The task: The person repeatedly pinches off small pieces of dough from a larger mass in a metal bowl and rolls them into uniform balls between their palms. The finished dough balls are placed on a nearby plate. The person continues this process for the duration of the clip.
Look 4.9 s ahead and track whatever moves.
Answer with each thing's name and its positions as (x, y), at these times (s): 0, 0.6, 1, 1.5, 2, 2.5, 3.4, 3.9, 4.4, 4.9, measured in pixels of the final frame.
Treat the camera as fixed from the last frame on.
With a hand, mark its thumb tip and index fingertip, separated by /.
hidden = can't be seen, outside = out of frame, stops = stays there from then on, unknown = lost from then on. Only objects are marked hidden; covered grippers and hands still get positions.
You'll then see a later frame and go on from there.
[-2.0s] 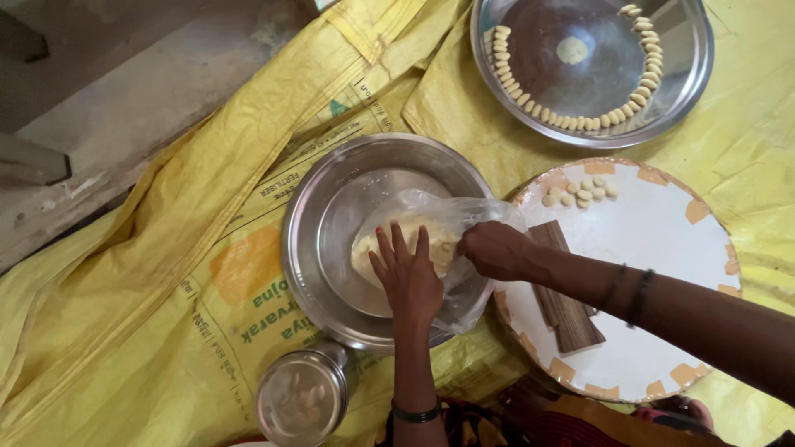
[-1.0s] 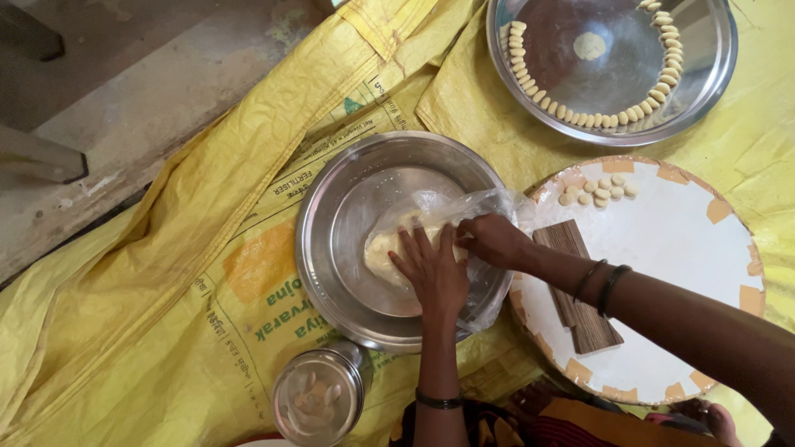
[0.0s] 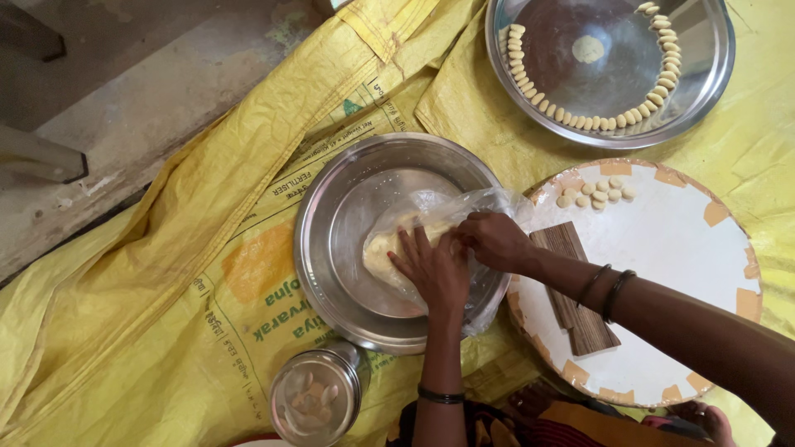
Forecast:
small dough ball: hidden (473, 224) (479, 228) (486, 231) (487, 229) (484, 233) (484, 234) (486, 233) stops
left hand: (464, 248)/(452, 231) (469, 239)/(465, 218) (474, 236)/(470, 222) (475, 238)/(471, 227) (477, 238)/(458, 228) (477, 240)/(447, 220) (483, 241)/(442, 214) (487, 240)/(439, 212) (487, 240)/(447, 213) (474, 247)/(445, 216)
right hand: (467, 241)/(457, 235) (486, 228)/(476, 216) (491, 232)/(476, 228) (493, 232)/(485, 226) (494, 239)/(483, 226) (500, 233)/(483, 229) (495, 237)/(487, 236) (496, 235)/(482, 229) (494, 232)/(488, 230) (487, 237)/(479, 221)

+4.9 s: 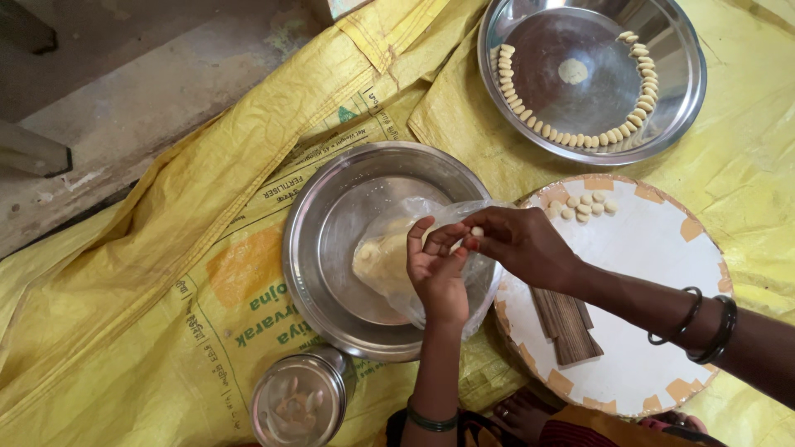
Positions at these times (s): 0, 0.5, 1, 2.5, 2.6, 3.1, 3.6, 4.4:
left hand: (462, 250)/(434, 220) (387, 246)/(427, 200) (383, 249)/(430, 197) (386, 247)/(444, 195) (373, 248)/(425, 194) (373, 253)/(424, 199) (377, 251)/(433, 198) (382, 249)/(437, 196)
right hand: (474, 240)/(466, 225) (453, 316)/(433, 270) (463, 327)/(440, 264) (465, 336)/(431, 276) (476, 345)/(440, 296) (466, 325)/(441, 270) (469, 336)/(436, 279) (471, 338)/(434, 285)

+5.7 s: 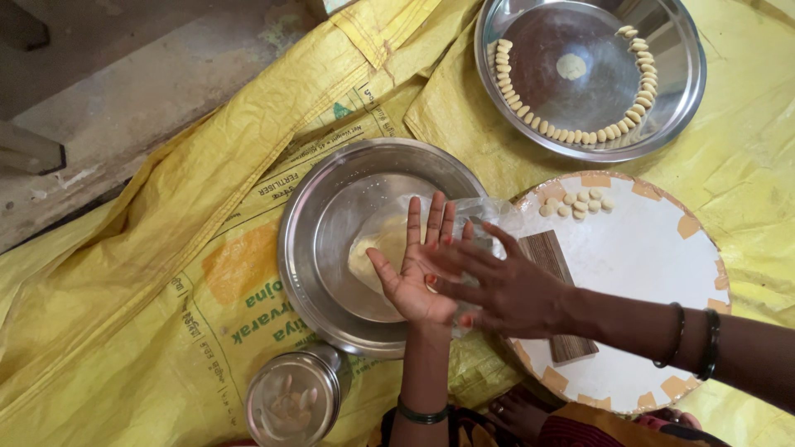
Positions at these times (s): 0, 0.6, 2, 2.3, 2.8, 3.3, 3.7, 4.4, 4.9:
small dough ball: hidden (444, 280) (560, 192) stops
left hand: (362, 249)/(417, 196) (372, 247)/(430, 193) (460, 242)/(461, 228) (440, 272)/(441, 239) (445, 268)/(434, 239) (447, 269)/(431, 239) (446, 268)/(430, 238) (447, 253)/(434, 239) (444, 242)/(438, 227)
right hand: (459, 322)/(431, 279) (454, 289)/(436, 257) (572, 190)/(555, 182) (502, 228)/(484, 224) (451, 260)/(439, 242) (448, 249)/(447, 241) (454, 249)/(444, 240) (450, 248)/(445, 243) (468, 230)/(458, 225)

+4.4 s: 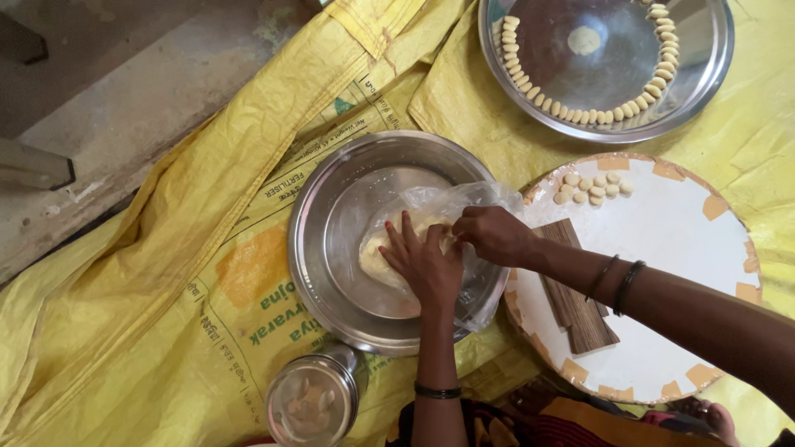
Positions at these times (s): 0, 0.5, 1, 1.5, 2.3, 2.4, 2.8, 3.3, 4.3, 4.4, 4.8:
small dough ball: hidden (472, 219) (485, 219) (490, 216) (479, 217) (478, 219) (476, 214) (476, 213) (477, 222) stops
left hand: (460, 245)/(445, 231) (456, 235)/(449, 219) (474, 222)/(475, 214) (486, 225)/(480, 210) (475, 223)/(452, 210) (474, 224)/(455, 210) (473, 225)/(446, 210) (473, 231)/(458, 210) (474, 227)/(454, 213) stops
right hand: (463, 239)/(457, 234) (480, 221)/(470, 216) (490, 227)/(480, 219) (495, 217)/(483, 215) (487, 214)/(476, 213) (485, 220)/(474, 212) (479, 219)/(471, 212) (480, 220)/(473, 217) (486, 217)/(475, 220) (485, 220)/(476, 220) (477, 222)/(469, 220)

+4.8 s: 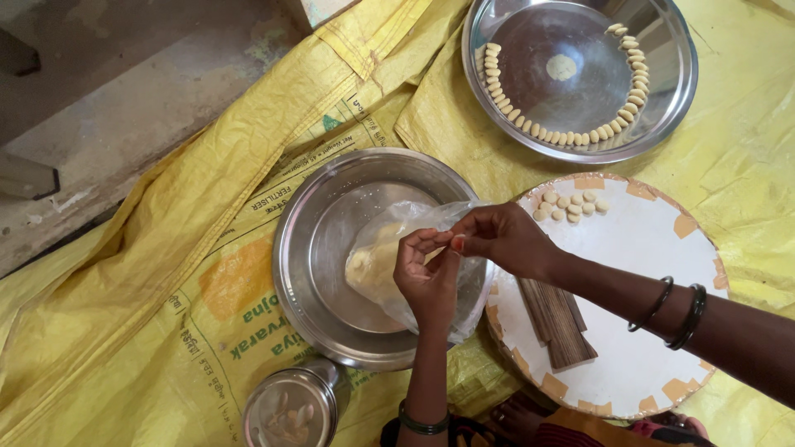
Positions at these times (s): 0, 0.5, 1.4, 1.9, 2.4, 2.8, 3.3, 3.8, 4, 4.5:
left hand: (458, 247)/(437, 235) (368, 249)/(404, 204) (358, 257)/(401, 206) (354, 257)/(396, 206) (361, 255)/(408, 204) (358, 256)/(410, 204) (350, 261)/(396, 205) (356, 258)/(408, 205) (349, 262)/(398, 205) (353, 260)/(408, 206)
right hand: (459, 240)/(452, 237) (425, 322)/(410, 271) (436, 348)/(406, 288) (435, 335)/(409, 275) (436, 332)/(409, 268) (438, 338)/(408, 278) (446, 340)/(413, 281) (443, 331)/(410, 273) (452, 339)/(416, 288) (449, 327)/(417, 274)

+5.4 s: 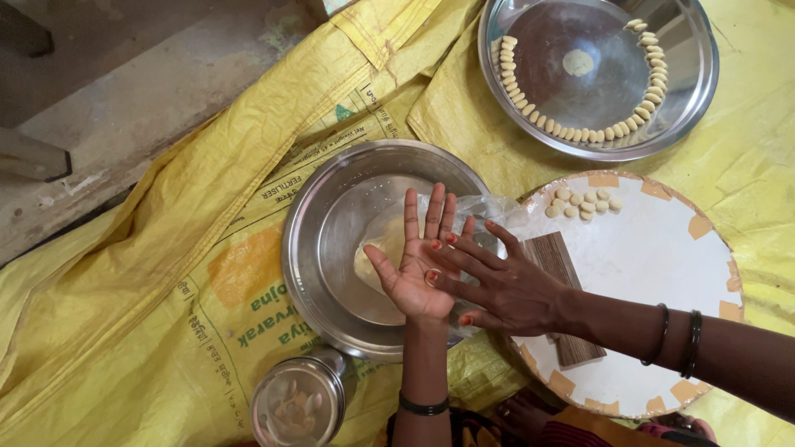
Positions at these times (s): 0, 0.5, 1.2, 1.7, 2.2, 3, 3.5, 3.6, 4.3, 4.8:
small dough ball: hidden (440, 276) (588, 195) (621, 195) (612, 193) stops
clear plastic bag: (431, 245) (431, 245) (446, 245) (453, 241) (441, 244) (428, 251) stops
left hand: (362, 248)/(413, 190) (370, 244)/(422, 188) (472, 235)/(466, 216) (475, 245)/(474, 225) (455, 264)/(442, 224) (457, 264)/(439, 221) (454, 261)/(438, 223) (454, 259)/(439, 223) (451, 251)/(447, 229) (452, 250)/(441, 234)
right hand: (459, 320)/(432, 278) (450, 290)/(435, 262) (588, 192)/(590, 192) (646, 202)/(623, 189) (518, 226)/(506, 220) (462, 250)/(444, 233) (451, 245)/(455, 239) (452, 244)/(458, 235) (456, 239)/(455, 236) (462, 239)/(450, 232)

